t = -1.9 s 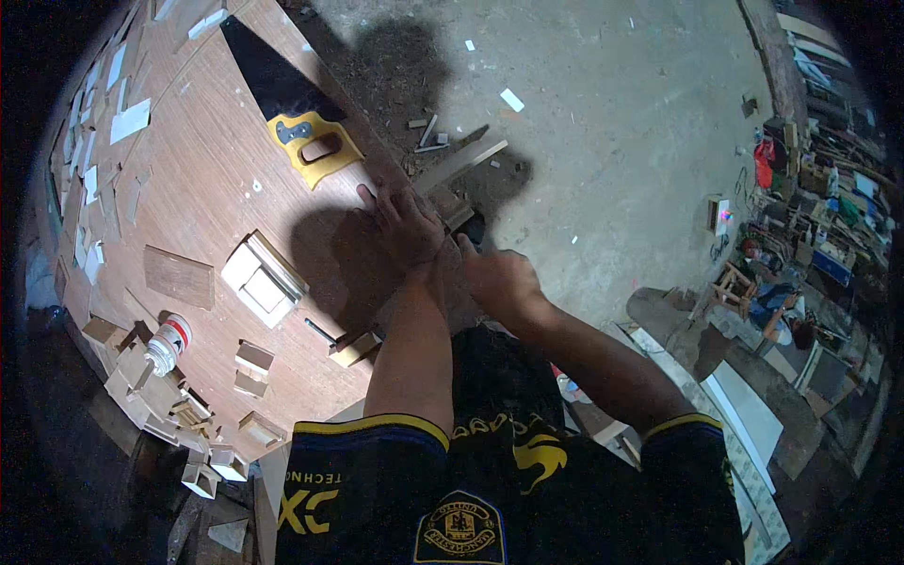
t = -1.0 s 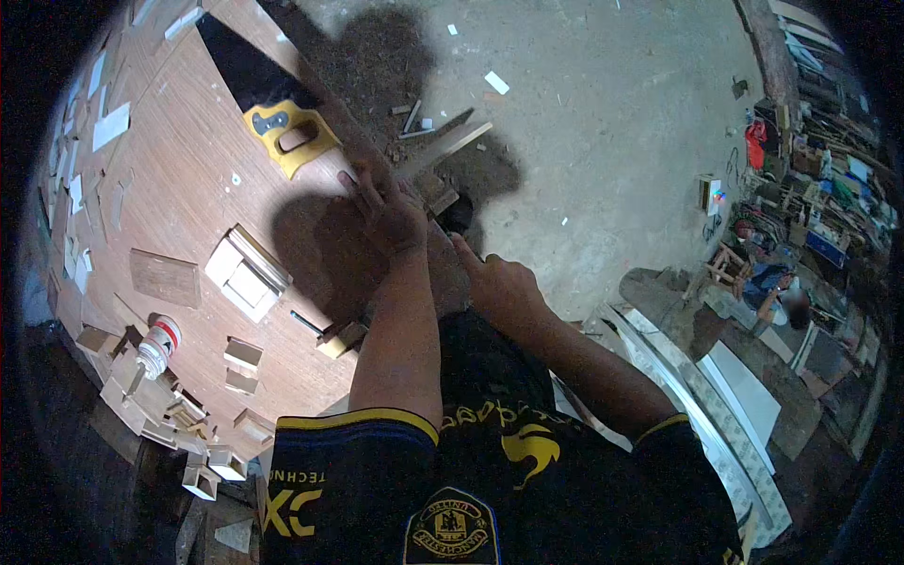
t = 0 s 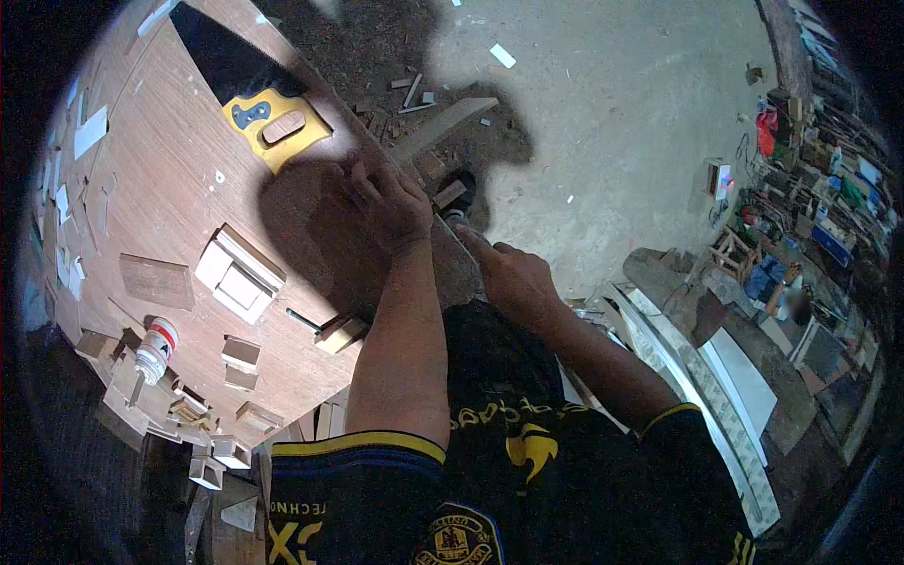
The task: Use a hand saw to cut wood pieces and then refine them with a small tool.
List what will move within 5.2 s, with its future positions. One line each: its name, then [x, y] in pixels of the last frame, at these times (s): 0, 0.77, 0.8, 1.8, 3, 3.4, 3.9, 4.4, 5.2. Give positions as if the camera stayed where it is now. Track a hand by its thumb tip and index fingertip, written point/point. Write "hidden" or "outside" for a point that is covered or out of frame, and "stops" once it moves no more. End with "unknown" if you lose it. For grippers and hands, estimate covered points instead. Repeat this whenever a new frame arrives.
right hand: [490, 268]/[465, 227] [465, 248]/[464, 240] [469, 247]/[466, 240] [460, 236]/[458, 224] [467, 238]/[466, 228] [466, 240]/[465, 231] [465, 237]/[463, 227] [466, 235]/[466, 226] [475, 249]/[473, 236]

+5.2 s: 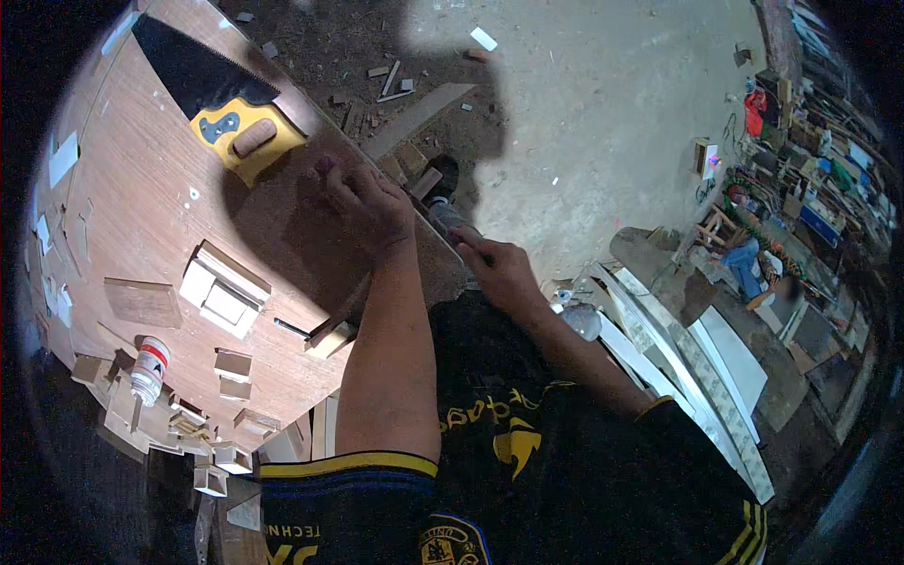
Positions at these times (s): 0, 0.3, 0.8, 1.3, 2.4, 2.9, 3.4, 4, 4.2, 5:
long thin metal file: [439, 227] [438, 229] [430, 215] [434, 215] [428, 223] [424, 204] [424, 210] [437, 215] [418, 208] [420, 204]
right hand: [463, 246]/[460, 232] [460, 241]/[457, 228] [451, 233]/[450, 219] [454, 237]/[449, 218] [470, 266]/[445, 224] [464, 252]/[438, 208] [468, 258]/[443, 214] [464, 255]/[438, 205] [460, 257]/[432, 205] [464, 245]/[433, 198]

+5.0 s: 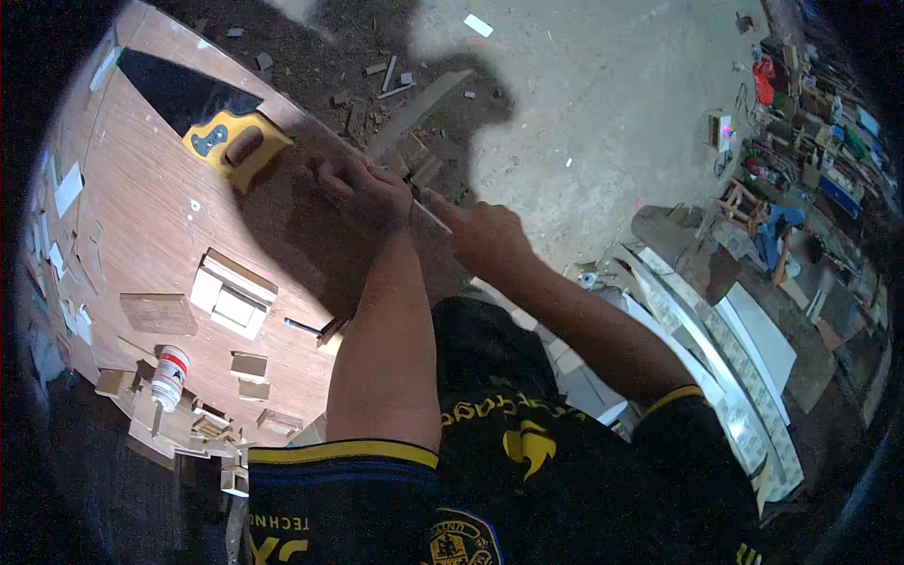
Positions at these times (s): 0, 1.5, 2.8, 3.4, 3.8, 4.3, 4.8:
long thin metal file: [415, 194] [599, 67] [363, 178] [381, 177] [397, 142] stops
small narrow wood piece: hidden [387, 238] [274, 421] [269, 408] stops
left hand: [366, 157]/[357, 156] [400, 241]/[387, 237] [280, 426]/[275, 423] [275, 415]/[270, 410] stops
right hand: [465, 232]/[427, 186] [633, 93]/[624, 79] [442, 215]/[422, 187] [451, 218]/[437, 187] [468, 188]/[456, 161] [464, 187]/[454, 161] [462, 192]/[447, 165]

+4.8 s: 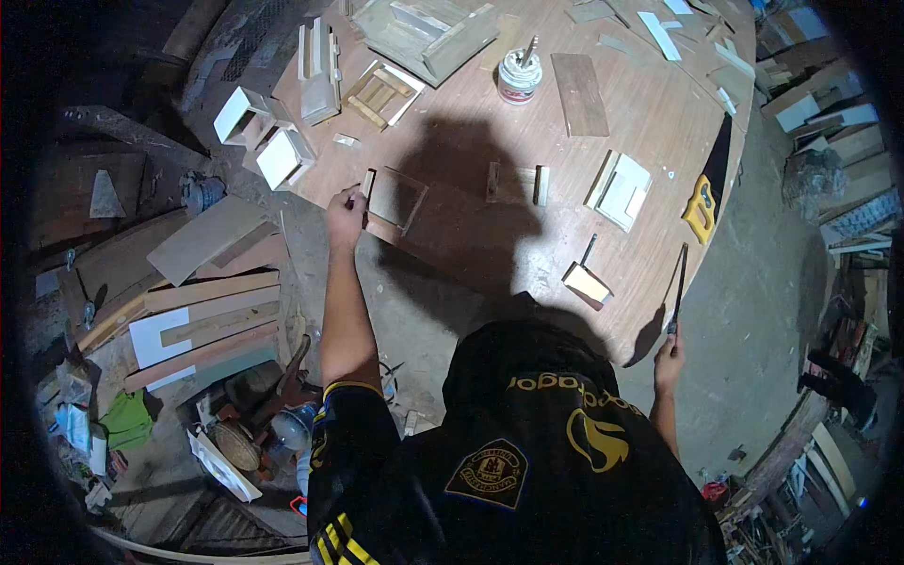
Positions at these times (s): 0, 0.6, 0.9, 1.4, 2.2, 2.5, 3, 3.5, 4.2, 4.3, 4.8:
long thin metal file: [679, 290] [683, 293] [685, 303] [680, 319] [672, 390] [690, 354] [674, 330] stops
small narrow wood piece: [367, 185] [357, 188] [394, 207] [598, 276] [650, 305] [656, 290] stops
left hand: [358, 194]/[357, 190] [353, 195]/[353, 189] [390, 218]/[395, 212] [587, 277]/[589, 267] [647, 296]/[655, 290] [660, 278]/[663, 268] [652, 280]/[660, 269] [653, 286]/[665, 276] stops
right hand: [668, 334]/[672, 320] [672, 338]/[679, 325] [669, 344]/[675, 332] [661, 358]/[669, 347] [652, 419]/[658, 410] [672, 395]/[680, 381] [650, 375]/[671, 350] [643, 367]/[658, 344] [645, 366]/[659, 343] [646, 364]/[660, 343] [652, 361]/[660, 342]

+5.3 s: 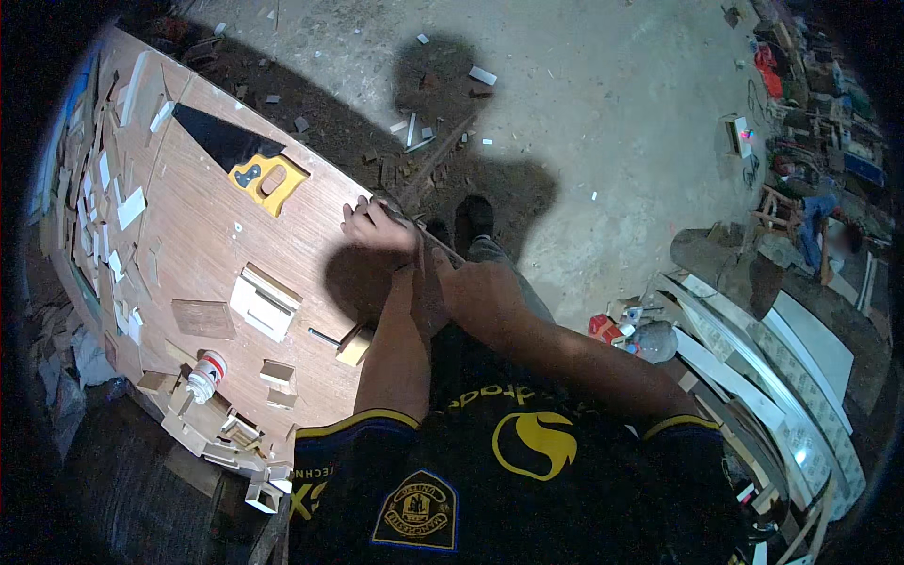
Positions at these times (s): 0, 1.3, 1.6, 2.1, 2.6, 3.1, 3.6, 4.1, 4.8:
right hand: [456, 286]/[445, 249] [447, 275]/[435, 237] [449, 270]/[439, 233] [458, 264]/[454, 239] [452, 265]/[444, 237] [447, 265]/[438, 233] stops

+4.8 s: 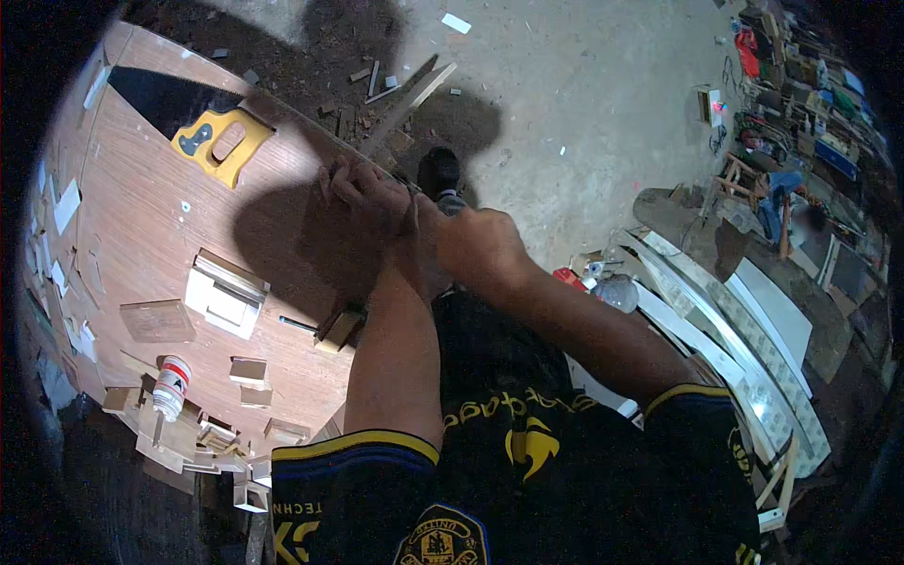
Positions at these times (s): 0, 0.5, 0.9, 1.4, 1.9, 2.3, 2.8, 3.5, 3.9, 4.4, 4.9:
long thin metal file: [414, 209] [417, 203] [414, 213] [418, 206] [419, 205] [410, 217] [411, 214] [417, 203] [414, 182] [408, 189] [417, 212]
right hand: [445, 240]/[430, 200] [440, 234]/[425, 195] [449, 238]/[428, 195] [448, 236]/[434, 195] [445, 235]/[430, 193] [447, 247]/[426, 194] [446, 247]/[426, 195] [446, 248]/[431, 201] [440, 244]/[431, 200] [440, 238]/[423, 201] [463, 244]/[449, 215]

